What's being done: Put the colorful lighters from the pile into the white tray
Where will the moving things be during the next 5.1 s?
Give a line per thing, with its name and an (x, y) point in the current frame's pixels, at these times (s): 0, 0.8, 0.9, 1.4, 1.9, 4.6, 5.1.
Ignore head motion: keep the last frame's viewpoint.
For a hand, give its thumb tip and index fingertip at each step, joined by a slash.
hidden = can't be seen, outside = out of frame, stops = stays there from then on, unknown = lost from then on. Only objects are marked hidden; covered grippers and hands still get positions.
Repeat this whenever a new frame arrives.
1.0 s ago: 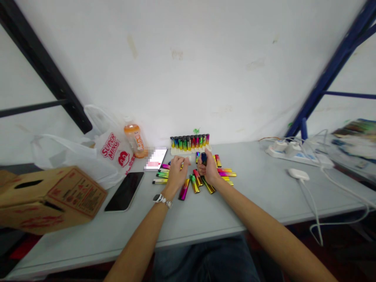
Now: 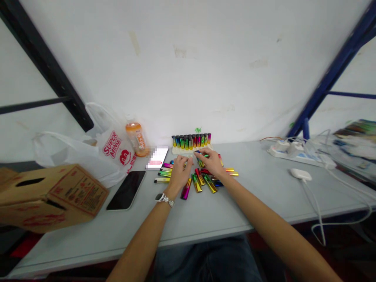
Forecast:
blue and gold lighter: (204, 155) (194, 144) stops
right hand: (195, 154)/(196, 155) (195, 142)/(194, 142) (196, 141)/(195, 141) (198, 152)/(200, 148) (193, 153)/(198, 151) unknown

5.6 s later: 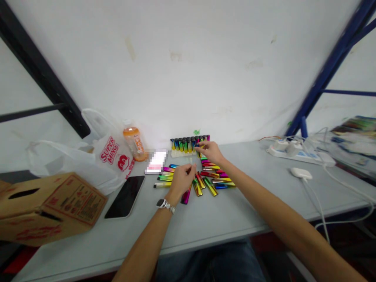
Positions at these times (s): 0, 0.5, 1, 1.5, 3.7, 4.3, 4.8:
right hand: (196, 148)/(197, 147) (199, 143)/(198, 143) (197, 143)/(196, 143) (203, 155)/(199, 147) (197, 155)/(200, 166) (198, 156)/(201, 166) (196, 156)/(195, 158)

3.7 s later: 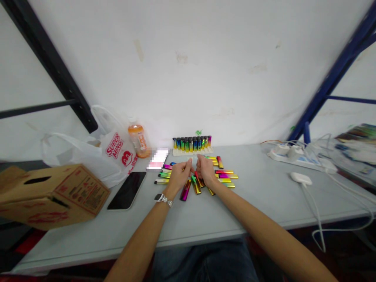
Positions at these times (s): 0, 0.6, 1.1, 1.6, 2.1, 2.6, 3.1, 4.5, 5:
green and gold lighter: (198, 164) (198, 164) (199, 158) (190, 147) stops
right hand: (197, 155)/(200, 165) (198, 155)/(200, 165) (196, 155)/(195, 157) (191, 146)/(191, 144) (191, 146)/(189, 145) (196, 148)/(193, 143) (210, 159)/(207, 159) (197, 158)/(198, 166) (196, 154)/(198, 166)

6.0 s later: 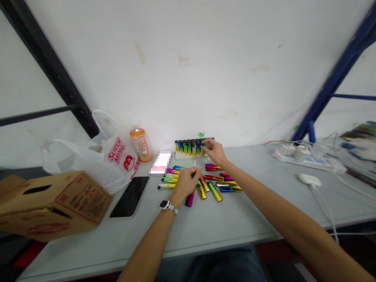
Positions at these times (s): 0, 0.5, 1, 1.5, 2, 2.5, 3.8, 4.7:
bunch of colorful lighters: (201, 180) (201, 180) (201, 180) (199, 180) (204, 176) (205, 172) stops
left hand: (202, 168)/(200, 180) (202, 169)/(200, 182) (200, 169)/(199, 177) (188, 181)/(182, 171) (204, 181)/(198, 167) (206, 181)/(200, 164) (206, 157)/(205, 156) (202, 163)/(200, 171)
right hand: (202, 147)/(201, 144) (198, 147)/(198, 146) (200, 150)/(198, 144) (182, 172)/(179, 167) (198, 169)/(198, 163) (201, 161)/(200, 158) (204, 164)/(204, 163) (203, 170)/(207, 177)

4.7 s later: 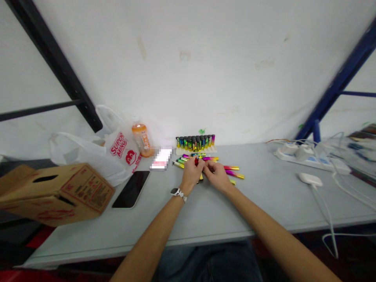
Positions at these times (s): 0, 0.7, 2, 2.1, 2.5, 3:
red and gold lighter: (197, 162) (197, 162) (205, 163) (209, 159) (214, 139) (213, 141)
left hand: (201, 160)/(199, 167) (201, 160)/(199, 167) (199, 154)/(208, 153) (201, 153)/(205, 151) (202, 155)/(205, 156) (202, 156)/(207, 159)
right hand: (202, 166)/(206, 173) (201, 168)/(206, 174) (208, 165)/(207, 160) (212, 157)/(212, 154) (217, 138)/(214, 137) (214, 138)/(212, 135)

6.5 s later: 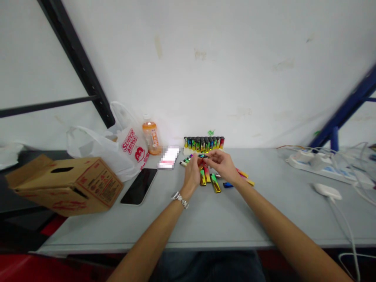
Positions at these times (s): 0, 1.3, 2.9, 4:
red and gold lighter: (201, 161) (184, 145) (187, 143) (187, 143)
left hand: (195, 155)/(201, 163) (187, 171)/(189, 166) (204, 153)/(209, 169) (200, 159)/(203, 171)
right hand: (204, 159)/(207, 157) (185, 144)/(183, 138) (213, 155)/(212, 165) (212, 160)/(208, 170)

